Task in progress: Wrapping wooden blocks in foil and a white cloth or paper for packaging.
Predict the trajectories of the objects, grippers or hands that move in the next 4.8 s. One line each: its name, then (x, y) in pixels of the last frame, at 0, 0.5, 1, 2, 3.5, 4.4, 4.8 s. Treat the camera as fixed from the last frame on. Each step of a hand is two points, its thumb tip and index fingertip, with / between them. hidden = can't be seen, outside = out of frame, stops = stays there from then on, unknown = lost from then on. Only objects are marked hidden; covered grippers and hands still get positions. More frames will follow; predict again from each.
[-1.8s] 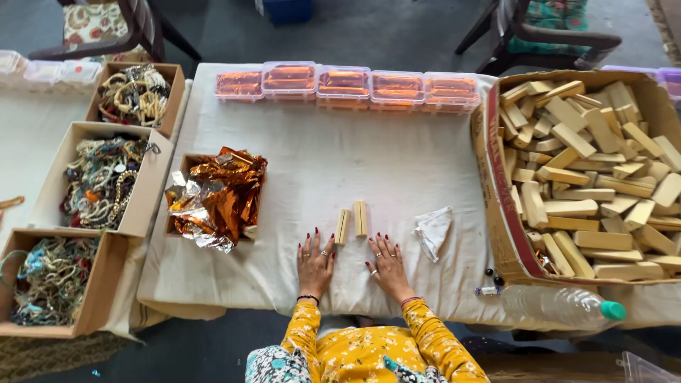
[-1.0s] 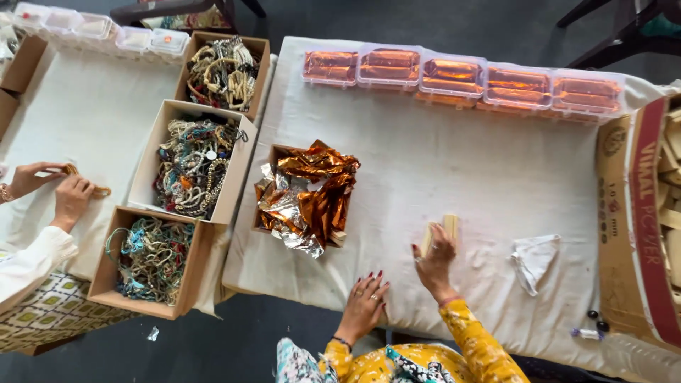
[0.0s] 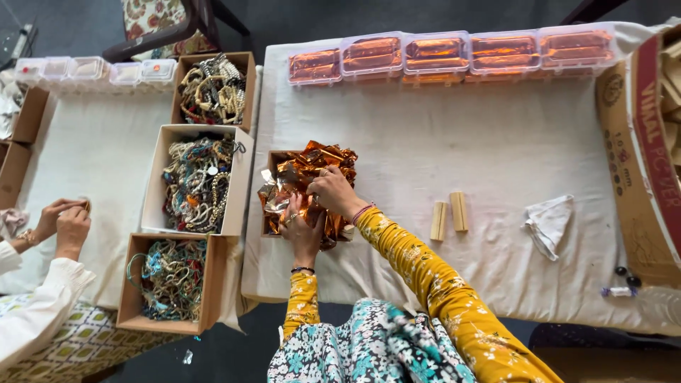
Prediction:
wooden block: (438, 221) (438, 221) (438, 221) (438, 221) (438, 221) (517, 222) (499, 223)
wooden block: (459, 212) (459, 212) (459, 212) (459, 212) (459, 212) (527, 220) (513, 211)
copper and silver foil sheet: (298, 183) (278, 182) (420, 160) (523, 227) (418, 240) (467, 210) (467, 213)
left hand: (323, 212)/(292, 196) (326, 208)/(317, 198) (327, 226)/(306, 214) (515, 247)/(492, 222) (447, 249)/(415, 218) (493, 231)/(478, 203) (492, 225)/(490, 215)
right hand: (317, 195)/(310, 193) (291, 174)/(291, 168) (472, 182)/(466, 166) (535, 225)/(529, 219) (449, 222)/(465, 186) (527, 238)/(542, 218) (518, 221)/(510, 218)

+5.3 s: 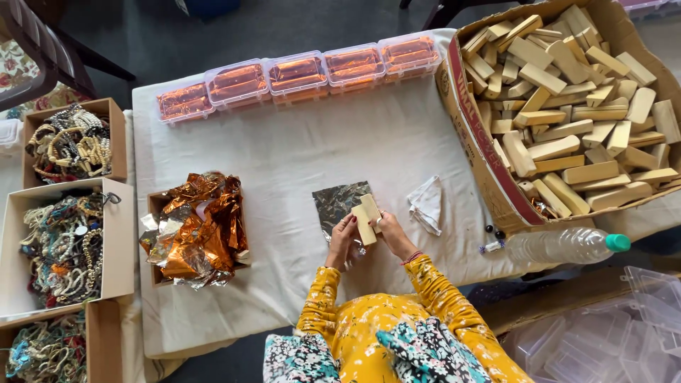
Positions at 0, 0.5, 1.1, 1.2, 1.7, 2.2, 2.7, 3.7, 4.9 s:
wooden block: (363, 224) (357, 219) (357, 218) (360, 218) (359, 197) (353, 210) (353, 209) (348, 220) (352, 216)
wooden block: (371, 212) (366, 212) (364, 213) (365, 215) (364, 194) (358, 206) (356, 204) (349, 214) (353, 211)
copper and silver foil sheet: (343, 216) (343, 216) (343, 216) (343, 216) (351, 199) (365, 207) (367, 202) (354, 211) (353, 196)
left hand: (353, 217)/(360, 211) (349, 217)/(352, 210) (352, 217)/(348, 212) (353, 217)/(349, 213) (379, 239)/(372, 217) (343, 220)/(339, 215) (332, 207)/(319, 204) (334, 239)/(331, 244) (342, 215)/(339, 215)
right hand: (372, 221)/(367, 216) (369, 221)/(372, 203) (364, 227)/(367, 209) (368, 226)/(369, 209) (366, 208)/(369, 191) (363, 216)/(365, 203) (360, 219)/(361, 198) (361, 225)/(354, 208) (364, 213)/(362, 208)

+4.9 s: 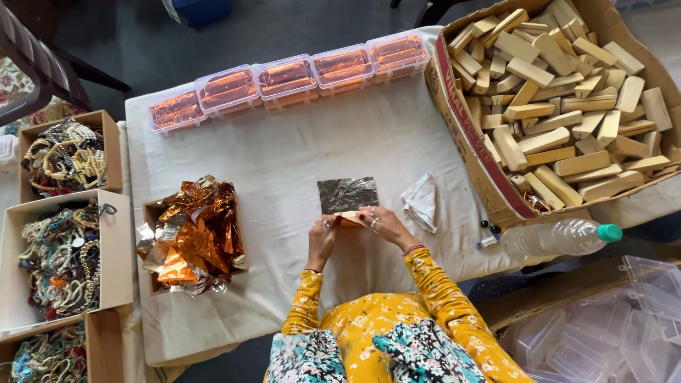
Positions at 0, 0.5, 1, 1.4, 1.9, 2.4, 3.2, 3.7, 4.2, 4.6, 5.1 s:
left hand: (339, 219)/(336, 219) (334, 209)/(333, 211) (327, 209)/(328, 212) (319, 215)/(317, 211) (360, 230)/(355, 208) (358, 227)/(352, 206) (327, 230)/(324, 226) (326, 227)/(324, 226) (307, 228)/(301, 222) (315, 229)/(307, 217) (352, 234)/(349, 216)
right hand: (361, 216)/(359, 212) (374, 209)/(372, 205) (371, 201)/(374, 203) (369, 201)/(374, 204) (368, 201)/(372, 205) (361, 228)/(352, 203) (365, 226)/(356, 212) (367, 222)/(356, 212) (366, 225)/(356, 213) stops

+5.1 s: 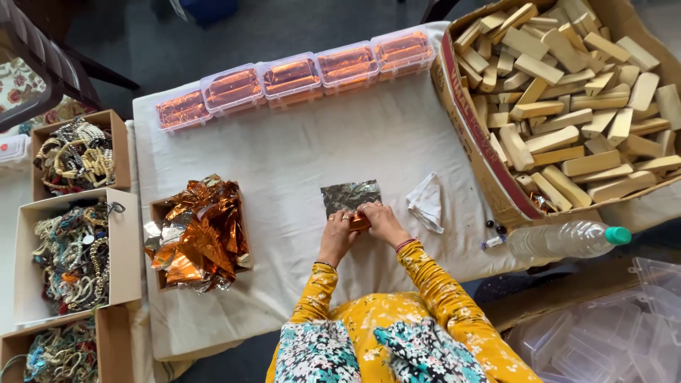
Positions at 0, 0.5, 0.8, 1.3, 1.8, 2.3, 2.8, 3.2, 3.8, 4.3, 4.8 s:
copper and silver foil sheet: (352, 204) (353, 211) (355, 214) (356, 220) (356, 220) (355, 216) (352, 216) (355, 215) (354, 216) (355, 223) (357, 223)
left hand: (357, 232)/(354, 213) (357, 238)/(350, 222) (359, 240)/(349, 225) (352, 240)/(341, 227) (359, 249)/(357, 229) (361, 240)/(357, 229) (345, 238)/(336, 227) (357, 233)/(353, 215) (356, 229)/(356, 212) (359, 235)/(357, 220) (357, 229)/(351, 216)
right hand: (368, 224)/(359, 212) (370, 236)/(361, 218) (367, 237)/(365, 219) (370, 241)/(369, 225) (367, 243)/(369, 226) (372, 239)/(363, 228) (364, 230)/(359, 219) (363, 224)/(359, 211) (372, 209)/(366, 200) (362, 210)/(360, 206) (362, 227)/(353, 213)

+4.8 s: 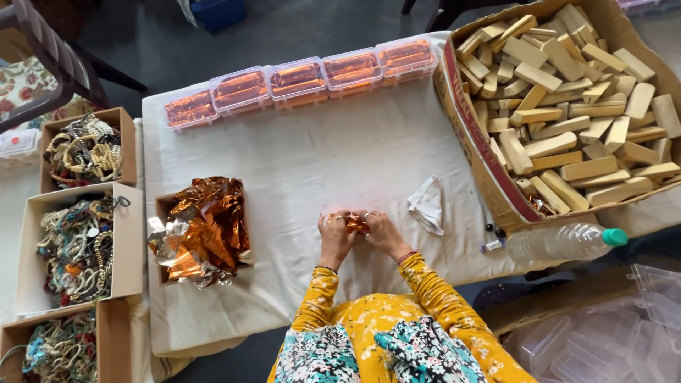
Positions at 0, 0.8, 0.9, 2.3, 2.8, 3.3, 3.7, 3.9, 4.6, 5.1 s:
copper and silver foil sheet: (356, 222) (355, 222) (359, 223) (454, 167) (464, 171) stops
left hand: (356, 230)/(351, 216) (348, 228)/(345, 211) (354, 232)/(351, 210) (350, 260)/(334, 242) (340, 269)/(331, 246) (332, 272)/(326, 250) (334, 270)/(329, 248) (336, 272)/(330, 250) (333, 276)/(326, 255) (331, 270)/(325, 248)
right hand: (362, 227)/(353, 213) (367, 225)/(362, 215) (367, 227)/(360, 216) (465, 171)/(464, 161) (463, 214)/(481, 212) (436, 226)/(453, 212) (456, 200)/(472, 188) (488, 110)/(494, 101) (488, 51)/(492, 43) (483, 89)/(487, 80)

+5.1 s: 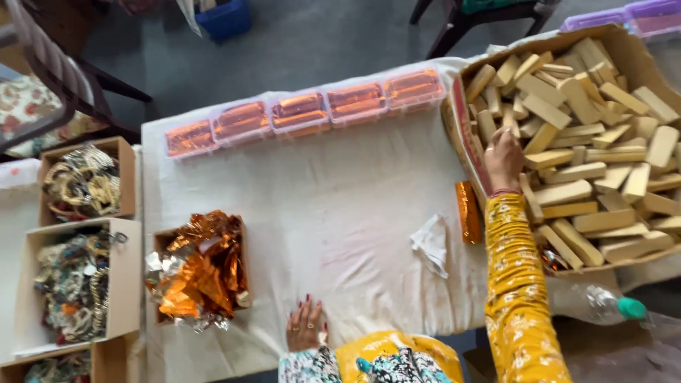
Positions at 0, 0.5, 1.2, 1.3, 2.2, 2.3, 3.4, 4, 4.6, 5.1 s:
white cloth: (431, 244) (431, 244) (433, 247) (416, 249) (352, 264) (327, 289) (380, 274) (353, 291) (360, 285) (377, 279)
wooden block: hidden (360, 251) (349, 280) (349, 276) (348, 267) (348, 265) (351, 295) (343, 307) (347, 301) (351, 296)
left hand: (324, 323)/(318, 301) (334, 264)/(354, 252) (338, 271)/(355, 273) (339, 269)/(354, 270) (335, 263)/(348, 255) (314, 267)/(340, 256) (321, 284)/(343, 268) (333, 295)/(339, 264) (358, 308)/(344, 266) (355, 313)/(345, 266)
right hand: (493, 140)/(498, 131) (372, 260)/(375, 247) (431, 255)/(427, 238) (413, 249)/(410, 239) (346, 286)/(352, 256) (331, 311)/(333, 279) (407, 267)/(388, 251) (359, 322)/(364, 280) (365, 308)/(362, 299) (396, 269)/(392, 265)

